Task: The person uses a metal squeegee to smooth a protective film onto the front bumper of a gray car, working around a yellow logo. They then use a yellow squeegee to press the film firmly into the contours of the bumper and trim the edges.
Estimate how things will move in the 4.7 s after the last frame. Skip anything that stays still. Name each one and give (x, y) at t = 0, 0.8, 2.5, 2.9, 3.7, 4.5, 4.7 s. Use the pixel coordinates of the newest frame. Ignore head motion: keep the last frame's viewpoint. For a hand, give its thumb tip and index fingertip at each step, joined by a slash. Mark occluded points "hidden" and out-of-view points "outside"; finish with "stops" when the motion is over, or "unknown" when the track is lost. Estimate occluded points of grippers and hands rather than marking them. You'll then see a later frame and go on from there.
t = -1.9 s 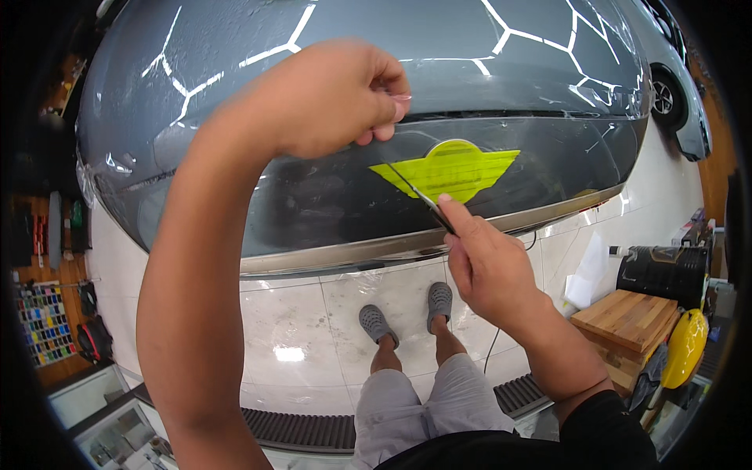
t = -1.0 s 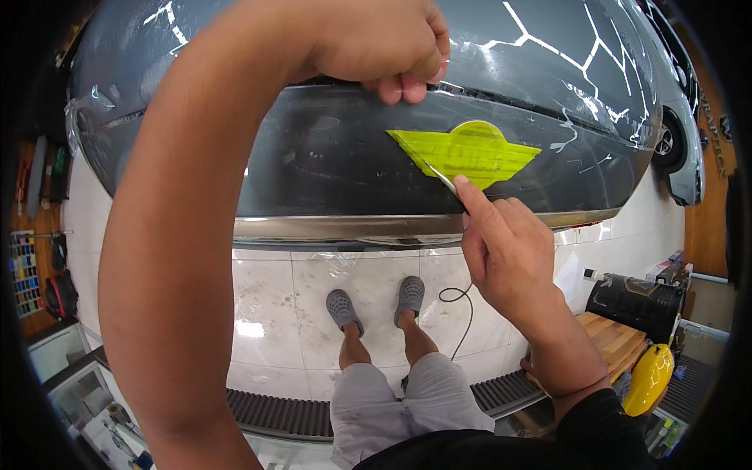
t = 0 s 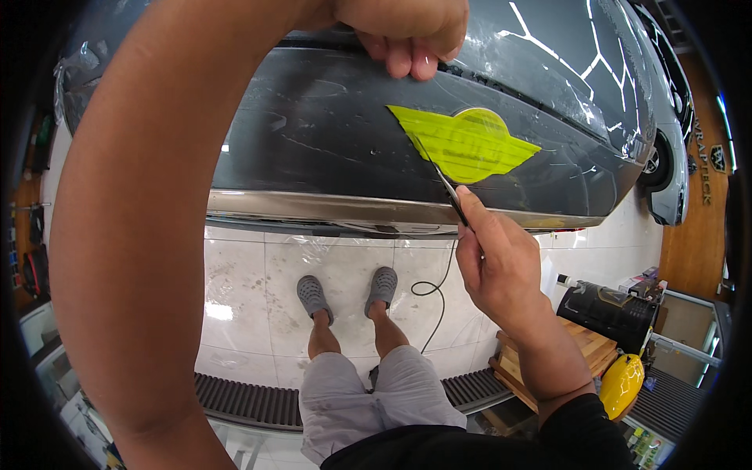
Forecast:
snap-off utility knife: (452, 194) (463, 202) (487, 203) (487, 200) (528, 188) (496, 124) (494, 125)
piece of clear protective film: (448, 61) (444, 63) (479, 132) (480, 143) (484, 96) stops
left hand: (454, 44)/(429, 58) (457, 46)/(434, 58) (489, 101)/(455, 86) (482, 104)/(466, 100) (486, 82)/(471, 92) (494, 73)/(471, 95) (496, 77)/(478, 97)
right hand: (467, 231)/(460, 187) (482, 236)/(472, 194) (510, 237)/(498, 193) (516, 235)/(504, 190) (531, 218)/(540, 178) (550, 150)/(511, 110) (548, 152)/(511, 112)

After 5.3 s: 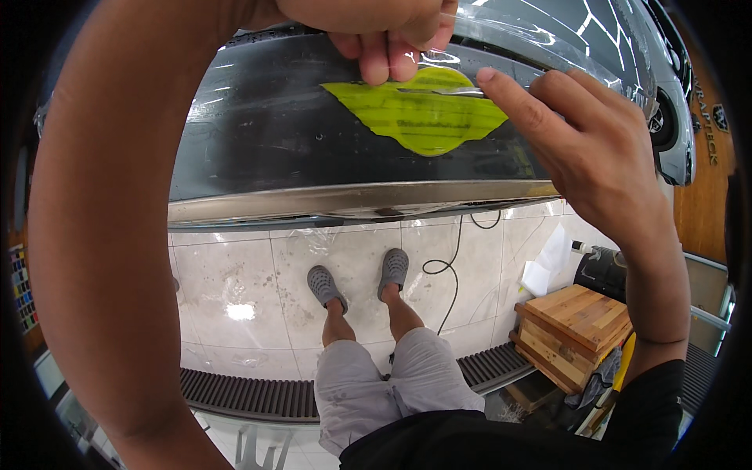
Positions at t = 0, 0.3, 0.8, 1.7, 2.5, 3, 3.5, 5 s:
snap-off utility knife: (468, 92) (467, 88) (467, 87) (468, 87) (511, 27) (474, 4) outside outside
piece of clear protective film: (430, 58) (437, 58) (438, 61) (430, 62) (443, 39) (448, 30) (448, 39) (441, 51)
left hand: (438, 33)/(427, 55) (440, 26)/(434, 54) (444, 36)/(426, 55) (448, 33)/(432, 57) (378, 35)/(402, 1) (414, 147)/(400, 106) (410, 134)/(397, 105) (431, 123)/(420, 96)
right hand: (534, 121)/(482, 74) (532, 119)/(480, 70) (531, 117)/(484, 73) (534, 119)/(488, 72) (509, 48)/(501, 10) (469, 43)/(464, 48) (460, 43)/(454, 41) (443, 40)/(444, 31)

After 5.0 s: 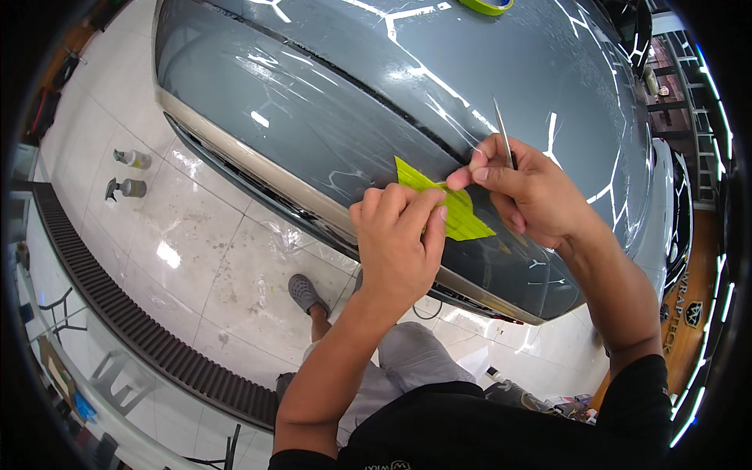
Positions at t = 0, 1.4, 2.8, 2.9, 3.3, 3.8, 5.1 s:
snap-off utility knife: (505, 141) (492, 135) (473, 228) (473, 226) (472, 230) (482, 232) (482, 245)
piece of clear protective film: (470, 174) (460, 180) (433, 211) (433, 210) (433, 211) (433, 211) (446, 215)
left hand: (436, 211)/(441, 192) (433, 210)/(439, 203) (420, 217)/(431, 203) (421, 216)/(430, 202) (420, 215)/(429, 205) (415, 213)/(427, 206) (432, 219)/(444, 211)
right hand: (476, 168)/(480, 163) (476, 163)/(473, 164) (494, 263)/(493, 226) (495, 263)/(494, 226) (493, 265)/(493, 230) (502, 265)/(503, 231) (498, 280)/(503, 248)

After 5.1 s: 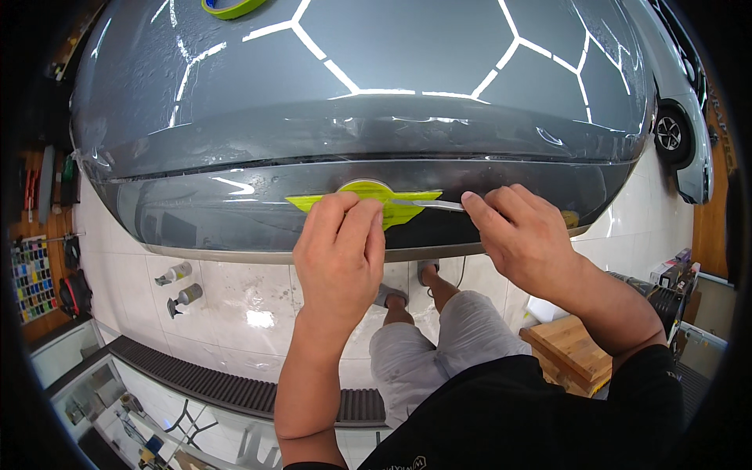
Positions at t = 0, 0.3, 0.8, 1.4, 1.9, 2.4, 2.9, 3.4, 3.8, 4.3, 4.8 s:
snap-off utility knife: (448, 206) (446, 208) (455, 214) (462, 210) (444, 220) (441, 228) (425, 237) (402, 245) (391, 243) (402, 255) (427, 283)
piece of clear protective film: (383, 206) (385, 206) (386, 212) (396, 212) (392, 208) (401, 205) (394, 208) (394, 207) (397, 201) (403, 199) (386, 194)
left hand: (373, 217)/(375, 206) (374, 215)/(376, 206) (375, 221)/(377, 212) (384, 220)/(390, 212) (380, 211)/(386, 208) (387, 209)/(395, 204) (383, 206)/(392, 203) (383, 207)/(392, 204) (388, 199)/(396, 199) (396, 202)/(402, 188) (380, 205)/(379, 195)
right hand: (489, 230)/(469, 198) (485, 235)/(466, 200) (486, 242)/(470, 206) (489, 238)/(482, 208) (468, 250)/(465, 222) (459, 260)/(464, 232) (435, 269)/(446, 244) (398, 276)/(413, 255) (382, 267)/(396, 255) (388, 273)/(395, 264) (416, 306)/(419, 295)

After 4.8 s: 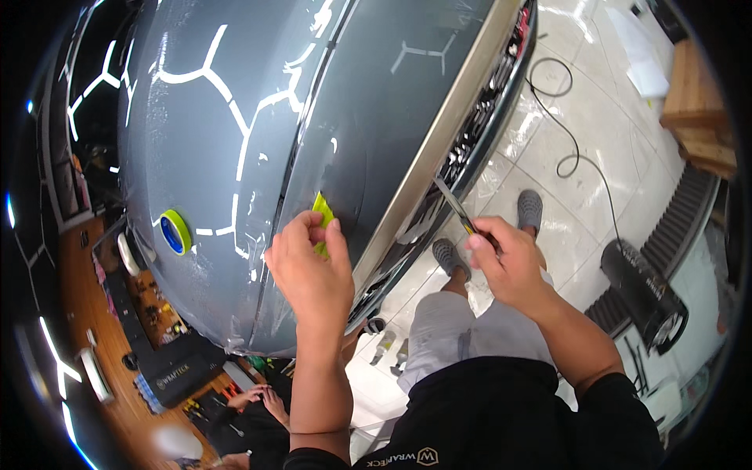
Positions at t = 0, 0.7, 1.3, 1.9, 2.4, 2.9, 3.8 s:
snap-off utility knife: (463, 216) (505, 189) (438, 95) (406, 112) (405, 120) (403, 126) (405, 120)
piece of clear protective film: (327, 219) (345, 223) (346, 233) (349, 233) (345, 228) (345, 236) (341, 228)
left hand: (333, 227)/(323, 225) (357, 226)/(339, 225) (354, 233)/(348, 238) (358, 231)/(348, 231) (357, 232)/(320, 221) (354, 242)/(332, 231) (352, 236)/(333, 228)
right hand: (471, 245)/(468, 232) (520, 216)/(512, 203) (470, 103)/(456, 101) (432, 112)/(419, 114) (430, 120)/(417, 124) stops

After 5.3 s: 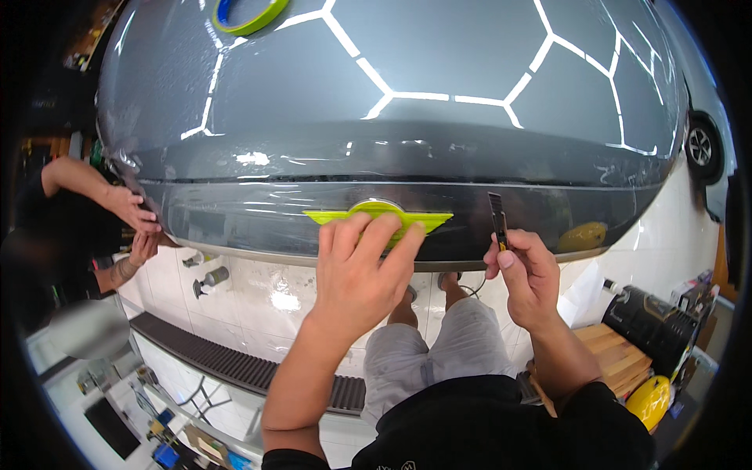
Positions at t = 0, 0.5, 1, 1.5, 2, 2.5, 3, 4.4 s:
snap-off utility knife: (499, 226) (481, 254) (399, 263) (386, 253) (379, 258) (376, 258) (379, 263) (358, 278)
piece of clear protective film: (402, 223) (397, 218) (422, 226) (422, 226) (419, 224) (415, 221) (389, 222) (382, 223)
left hand: (401, 251)/(411, 235) (380, 229)/(391, 223) (401, 219)/(411, 222) (412, 222)/(417, 219) (411, 216)/(417, 217) (407, 212)/(412, 212) (383, 209)/(385, 211) (358, 214)/(362, 208)
right hand: (501, 255)/(492, 240) (476, 282)/(473, 268) (370, 280)/(391, 274) (364, 270)/(383, 267) (360, 269)/(380, 268) (357, 270)/(375, 269) (357, 274)/(376, 274) (344, 294)/(348, 274)

